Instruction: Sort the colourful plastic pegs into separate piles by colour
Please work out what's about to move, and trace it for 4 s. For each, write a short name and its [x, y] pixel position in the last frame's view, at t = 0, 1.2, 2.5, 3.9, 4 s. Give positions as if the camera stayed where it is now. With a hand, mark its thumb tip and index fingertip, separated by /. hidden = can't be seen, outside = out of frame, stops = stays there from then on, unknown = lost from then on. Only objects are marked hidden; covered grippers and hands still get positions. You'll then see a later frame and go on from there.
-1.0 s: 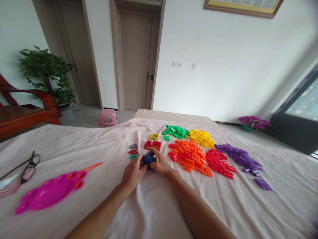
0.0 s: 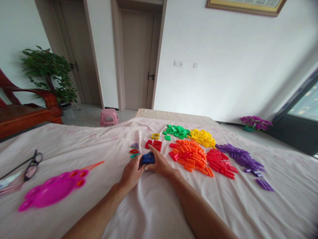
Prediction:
stack of blue square tiles: [148, 159] [146, 158] [143, 154] stops
left hand: [143, 165]/[144, 156] [145, 158]/[146, 155] [141, 156]/[141, 152] [137, 153]/[138, 151] [136, 152]/[137, 151]
right hand: [144, 170]/[148, 146] [151, 150]/[146, 149] [143, 163]/[145, 147] stops

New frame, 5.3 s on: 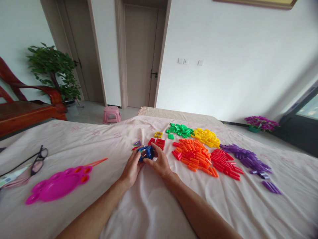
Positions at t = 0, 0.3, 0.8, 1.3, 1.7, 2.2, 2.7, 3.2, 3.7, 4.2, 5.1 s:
left hand: [140, 151]/[143, 147] [142, 152]/[144, 145] [146, 155]/[143, 146] [147, 155]/[144, 147] [148, 157]/[145, 148] [147, 157]/[146, 149] [146, 157]/[144, 149] [148, 158]/[143, 147] [149, 160]/[144, 147] [150, 161]/[146, 147] [145, 155]/[142, 148]
right hand: [144, 160]/[151, 143] [143, 161]/[150, 143] [143, 164]/[148, 143] [143, 165]/[147, 144] [145, 165]/[146, 145] [143, 167]/[143, 146] [143, 166]/[143, 148] [145, 165]/[146, 147] [146, 158]/[147, 145] [146, 157]/[148, 145] [144, 166]/[144, 148]

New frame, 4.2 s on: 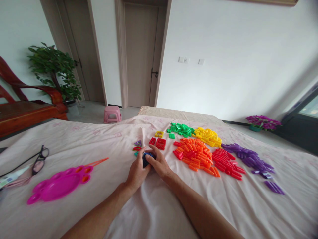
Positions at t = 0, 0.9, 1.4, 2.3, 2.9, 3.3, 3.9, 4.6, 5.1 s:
left hand: [151, 161]/[147, 147] [146, 155]/[143, 147] [147, 155]/[145, 147] [147, 158]/[147, 150] [147, 159]/[147, 150] [147, 159]/[147, 150] stops
right hand: [147, 156]/[149, 145] [145, 166]/[145, 147] [145, 167]/[146, 148] [150, 163]/[148, 147] stops

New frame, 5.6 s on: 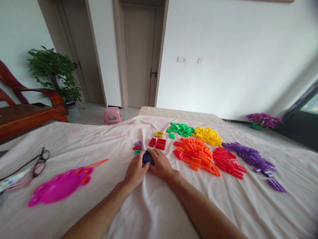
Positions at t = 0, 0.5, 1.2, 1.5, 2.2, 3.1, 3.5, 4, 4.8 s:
green triangle tiles: [137, 152] [137, 152] [137, 152] [137, 152] [137, 152] [135, 151] [137, 154] [143, 157] [144, 156]
left hand: [147, 162]/[146, 151] [147, 162]/[146, 151] [147, 162]/[147, 150] [147, 161]/[146, 151] [146, 161]/[147, 151] [135, 153]/[137, 146] [137, 156]/[139, 151] [141, 159]/[146, 154] [141, 157]/[144, 153]
right hand: [151, 164]/[147, 150] [150, 164]/[147, 150] [150, 164]/[147, 150] [150, 163]/[147, 150] [150, 163]/[149, 149] [158, 149]/[155, 146] [158, 150]/[155, 149] stops

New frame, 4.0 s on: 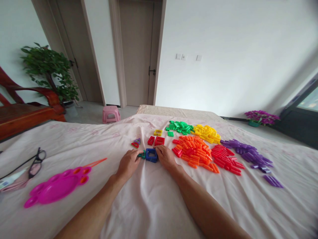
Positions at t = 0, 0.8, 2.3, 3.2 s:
red triangle tiles: [135, 145] [135, 145] [136, 145] [145, 146]
left hand: [139, 158]/[144, 153] [140, 155]/[143, 151] [139, 146]/[136, 142] [138, 143]/[138, 141]

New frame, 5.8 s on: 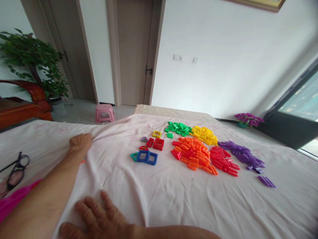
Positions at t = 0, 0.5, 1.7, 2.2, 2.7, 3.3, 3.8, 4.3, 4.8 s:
stack of blue square tiles: [147, 157] [147, 157] [153, 161] [158, 155] [160, 155] [160, 155] [161, 155] [163, 155] [164, 155]
green triangle tiles: [134, 157] [134, 157] hidden [146, 156] [144, 156] [146, 156] [147, 157] stops
left hand: [96, 133]/[92, 137] [117, 133]/[116, 132] [146, 172]/[152, 155] [155, 161]/[151, 151] [149, 162]/[151, 151] [152, 162]/[153, 150] [153, 161]/[153, 152] [148, 163]/[150, 154] [148, 151]/[149, 149]
right hand: outside/[65, 228] [119, 210]/[108, 208] [158, 164]/[155, 150] [155, 164]/[156, 146] [158, 162]/[157, 149] [157, 163]/[156, 149] [158, 162]/[157, 149] [158, 160]/[158, 147] [166, 149]/[161, 147]

